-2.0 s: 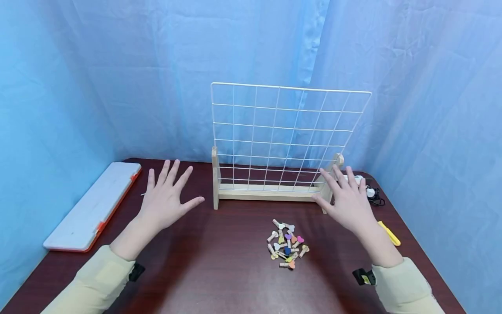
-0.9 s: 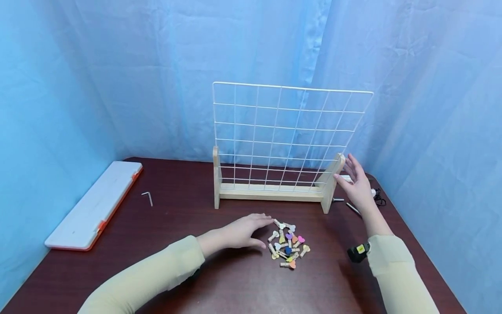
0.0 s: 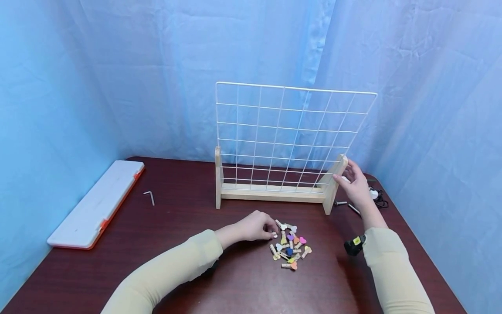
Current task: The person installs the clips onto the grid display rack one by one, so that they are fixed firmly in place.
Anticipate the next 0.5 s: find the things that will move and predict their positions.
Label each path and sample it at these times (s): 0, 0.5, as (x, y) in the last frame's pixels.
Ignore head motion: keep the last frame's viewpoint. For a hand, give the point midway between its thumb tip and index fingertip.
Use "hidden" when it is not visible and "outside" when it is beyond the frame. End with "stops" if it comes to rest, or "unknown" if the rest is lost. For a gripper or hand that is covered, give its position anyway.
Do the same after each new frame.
white heart wooden clip: (274, 235) (264, 216)
left hand: (280, 233) (269, 216)

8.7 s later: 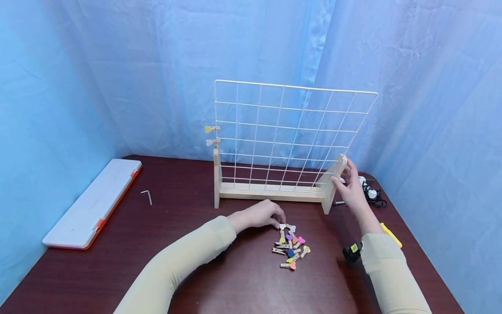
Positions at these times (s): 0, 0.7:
white heart wooden clip: (281, 225) (267, 210)
left hand: (286, 224) (274, 210)

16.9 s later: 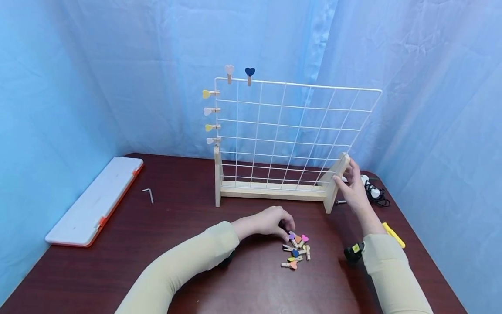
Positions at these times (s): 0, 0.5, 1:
purple heart wooden clip: (293, 240) (293, 240) (288, 214)
left hand: (295, 233) (297, 237) (294, 214)

